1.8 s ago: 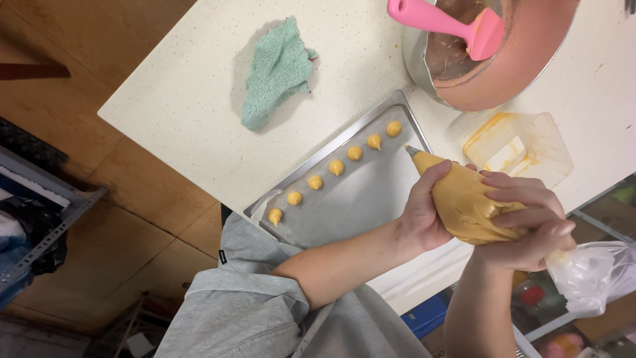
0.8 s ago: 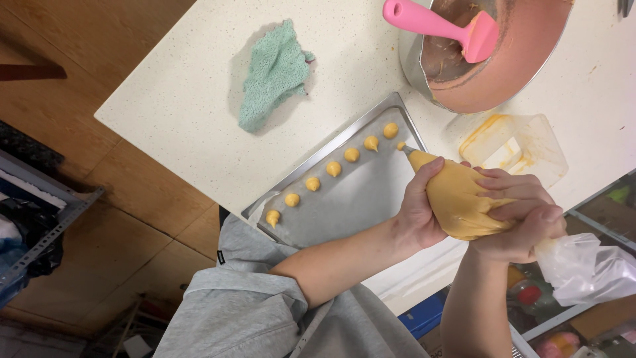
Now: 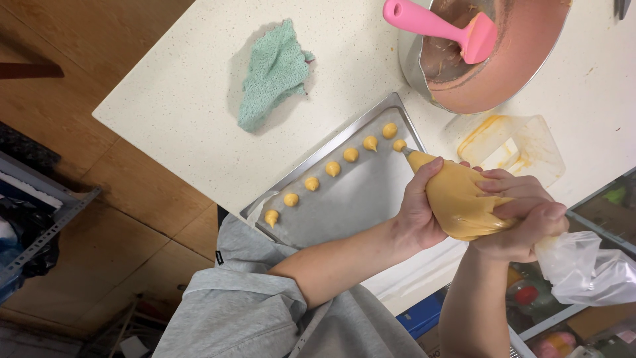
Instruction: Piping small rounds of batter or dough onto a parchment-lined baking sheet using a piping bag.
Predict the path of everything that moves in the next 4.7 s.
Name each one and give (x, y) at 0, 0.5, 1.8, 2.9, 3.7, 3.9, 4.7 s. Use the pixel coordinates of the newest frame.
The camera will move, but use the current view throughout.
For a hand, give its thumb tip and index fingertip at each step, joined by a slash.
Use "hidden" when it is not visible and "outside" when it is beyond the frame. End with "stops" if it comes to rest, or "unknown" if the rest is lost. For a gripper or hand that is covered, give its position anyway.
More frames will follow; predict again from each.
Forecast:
piping bag of yellow batter: (465, 202) (468, 204) (440, 221) (441, 222) (449, 229) (474, 256) (433, 241)
left hand: (438, 159)/(465, 166) (440, 160)/(469, 168) (415, 174)/(444, 186) (415, 175)/(445, 188) (418, 179)/(453, 194) (440, 196)/(470, 213) (404, 185)/(428, 206)
right hand: (566, 212)/(502, 216) (565, 215)/(505, 220) (518, 239)/(470, 241) (522, 235)/(475, 239) (531, 249)/(481, 242) (570, 298)/(521, 271) (512, 271)/(463, 265)

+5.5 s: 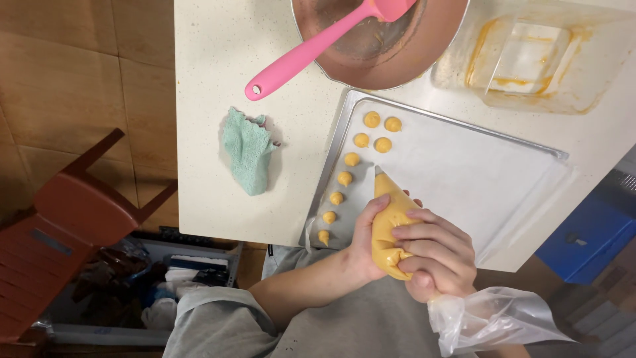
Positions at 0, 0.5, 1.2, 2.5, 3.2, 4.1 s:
piping bag of yellow batter: (396, 237) (391, 235) (391, 236) (392, 239) (472, 278) (476, 267)
parchment-lined metal baking tray: (429, 191) (429, 191) (429, 191) (429, 191) (413, 173) (411, 158)
left hand: (385, 197)/(407, 198) (382, 196)/(401, 197) (381, 195)/(406, 201) (380, 195)/(406, 204) (404, 266)/(410, 259) (282, 177)/(277, 165)
right hand: (419, 266)/(407, 260) (409, 260)/(403, 258) (410, 258)/(405, 259) (412, 263)/(409, 265) (565, 300)/(514, 294) (566, 274)/(520, 262)

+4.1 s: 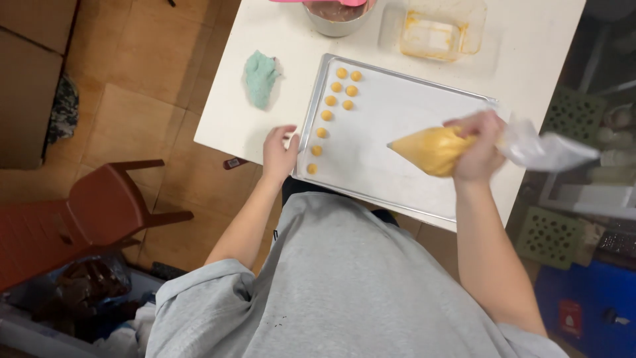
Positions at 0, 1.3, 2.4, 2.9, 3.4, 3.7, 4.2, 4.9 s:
piping bag of yellow batter: (439, 150) (385, 98) (382, 91) (378, 92) (375, 91) (375, 92) (371, 90) (377, 93)
parchment-lined metal baking tray: (396, 137) (419, 137) stops
left hand: (297, 136)/(295, 128) (388, 134)/(399, 92) (388, 127)/(395, 84) (384, 128)/(395, 83) (382, 128)/(392, 87) (383, 128)/(391, 89) (380, 126)/(387, 88) (383, 128)/(393, 87)
right hand: (493, 116)/(469, 136) (398, 48)/(392, 64) (395, 40)/(388, 58) (392, 44)/(386, 64) (387, 41)/(381, 59) (386, 42)/(381, 59) (385, 41)/(378, 50) (392, 43)/(386, 60)

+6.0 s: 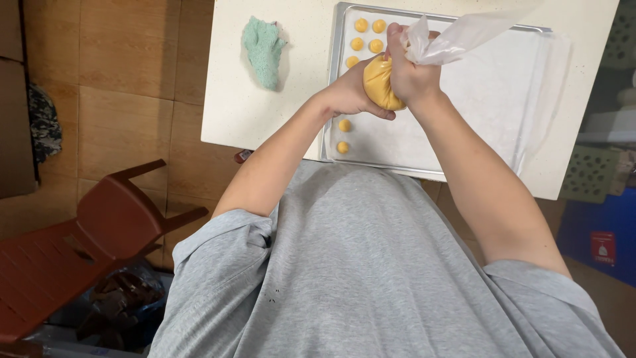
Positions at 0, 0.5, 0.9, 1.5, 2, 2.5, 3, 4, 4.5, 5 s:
piping bag of yellow batter: (383, 83) (380, 84) (380, 85) (382, 83) (384, 83) (395, 76) (387, 104) (381, 112) stops
left hand: (391, 120)/(403, 73) (389, 121)/(400, 78) (390, 121)/(400, 78) (392, 119)/(401, 79) (394, 118)/(404, 76) (399, 119)/(410, 62) (396, 142)/(407, 89) (390, 147)/(401, 92) (392, 146)/(404, 88) (394, 147)/(406, 88)
right hand: (392, 29)/(386, 49) (389, 31)/(386, 55) (389, 31)/(384, 55) (393, 26)/(388, 50) (398, 24)/(392, 51) (416, 14)/(408, 34) (398, 54)/(392, 72) (391, 63)/(388, 87) (393, 59)/(389, 82) (395, 61)/(392, 80)

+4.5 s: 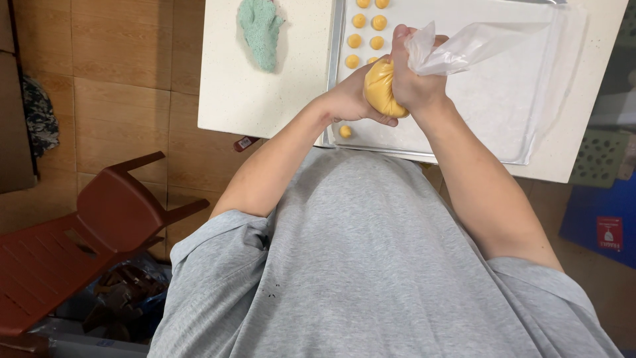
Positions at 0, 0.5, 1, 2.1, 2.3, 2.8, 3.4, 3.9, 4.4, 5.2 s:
piping bag of yellow batter: (384, 88) (385, 88) (415, 83) (387, 106) (388, 106) (389, 107) (389, 107) (393, 104) (426, 76) (484, 109)
left hand: (394, 128)/(407, 64) (397, 128)/(410, 65) (413, 131)/(432, 68) (399, 142)/(412, 81) (398, 142)/(411, 77) (401, 143)/(412, 81) (400, 144)/(412, 81) (402, 143)/(415, 82) (407, 132)/(428, 39) (445, 77)/(461, 83)
right hand: (397, 32)/(393, 58) (399, 35)/(395, 56) (445, 16)/(432, 45) (397, 54)/(396, 81) (399, 53)/(397, 79) (400, 55)/(399, 80) (402, 55)/(404, 81) (408, 53)/(402, 76) outside/(464, 36) (550, 70)/(533, 46)

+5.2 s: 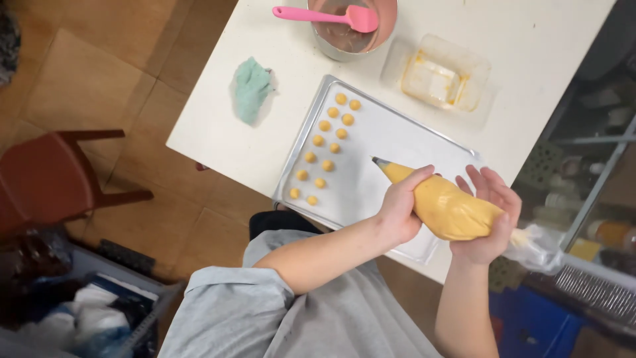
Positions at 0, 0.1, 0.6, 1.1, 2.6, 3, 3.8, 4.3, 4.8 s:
piping bag of yellow batter: (452, 209) (444, 191) (425, 157) (406, 131) (398, 123) (398, 124) (398, 124) (402, 125) (406, 140)
left hand: (428, 165)/(437, 172) (419, 155)/(428, 161) (397, 130)/(410, 135) (385, 113)/(399, 115) (390, 109)/(406, 108) (389, 108)/(409, 106) (390, 108)/(411, 105) (392, 108)/(416, 104) (398, 121)/(415, 119)
right hand: (509, 209)/(502, 185) (517, 195)/(485, 176) (444, 153)/(434, 149) (437, 101)/(419, 137) (409, 85)/(402, 116) (408, 86)/(403, 115) (410, 85)/(402, 113) (414, 89)/(410, 116) (422, 105)/(416, 136)

